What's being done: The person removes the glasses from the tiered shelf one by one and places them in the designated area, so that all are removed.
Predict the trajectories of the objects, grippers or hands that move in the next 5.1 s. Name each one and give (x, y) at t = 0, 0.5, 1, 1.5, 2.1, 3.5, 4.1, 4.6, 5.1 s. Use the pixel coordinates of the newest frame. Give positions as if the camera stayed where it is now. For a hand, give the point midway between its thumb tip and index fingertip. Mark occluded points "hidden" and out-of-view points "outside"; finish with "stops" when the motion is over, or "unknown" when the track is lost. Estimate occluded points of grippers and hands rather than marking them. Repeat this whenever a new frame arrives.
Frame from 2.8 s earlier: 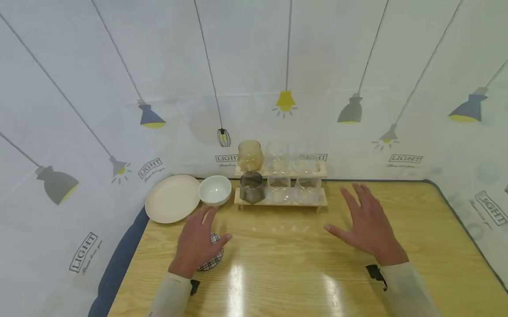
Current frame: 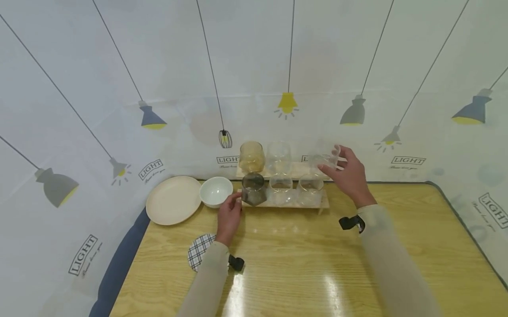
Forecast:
clear faceted glass: (324, 158) (343, 170) (351, 199) (346, 220) (347, 225) stops
right hand: (324, 155) (343, 169) (349, 197) (344, 215) (345, 222) (321, 171) (288, 154) (279, 155) (282, 151)

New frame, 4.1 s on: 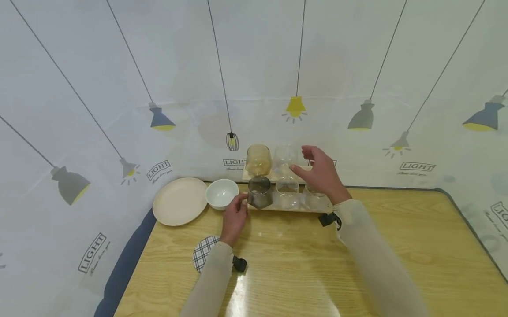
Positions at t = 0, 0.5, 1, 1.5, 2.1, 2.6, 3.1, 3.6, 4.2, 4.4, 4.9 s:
clear faceted glass: (285, 161) (286, 160) (288, 157) (306, 160) (344, 180) (376, 203) (394, 219) (393, 231) (392, 236) stops
right hand: (295, 157) (286, 158) (288, 155) (306, 158) (344, 178) (374, 201) (392, 215) (387, 224) (385, 228) (385, 228) (391, 215)

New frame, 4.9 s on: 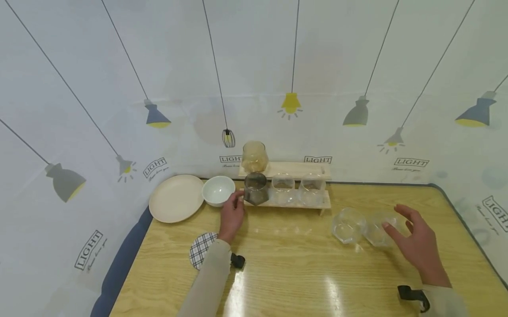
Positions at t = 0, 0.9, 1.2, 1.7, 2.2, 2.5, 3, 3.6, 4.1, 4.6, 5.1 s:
amber faceted glass: (255, 157) (255, 157) (255, 157) (255, 157) (254, 157) (254, 155) (261, 150) (293, 161) (332, 175) (374, 188) (408, 200)
right hand: (385, 210) (341, 183) (319, 176) (283, 160) (258, 151) (253, 153) (259, 146) (291, 156) (328, 169) (368, 183) (402, 190)

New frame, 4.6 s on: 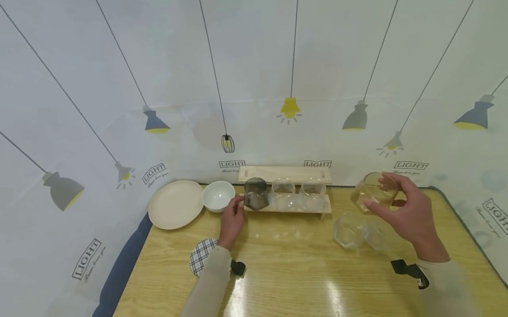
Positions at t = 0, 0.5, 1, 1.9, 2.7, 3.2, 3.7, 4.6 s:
amber faceted glass: (375, 193) (409, 204) (423, 219) (418, 237) stops
right hand: (369, 187) (403, 194) (419, 208) (413, 225) (408, 205) (367, 190) (328, 185) (311, 189)

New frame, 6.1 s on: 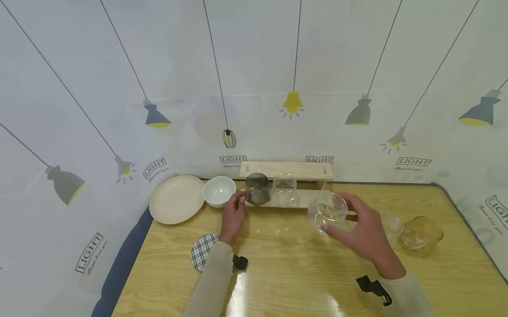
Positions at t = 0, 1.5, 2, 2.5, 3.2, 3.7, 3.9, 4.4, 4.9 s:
clear gold-rimmed glass: (327, 213) (356, 260) stops
right hand: (325, 207) (351, 251) (352, 245) (338, 226) (305, 201) (291, 185) (286, 182) (284, 183) (287, 188)

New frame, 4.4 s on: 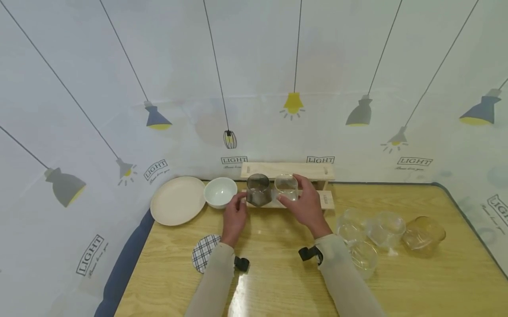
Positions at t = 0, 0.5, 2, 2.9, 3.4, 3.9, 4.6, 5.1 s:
clear gold-rimmed glass: (287, 189) (290, 194) (376, 243) (409, 259) (397, 263) stops
right hand: (285, 183) (288, 188) (372, 236) (405, 252) (394, 253) (392, 251) (369, 225) (328, 207)

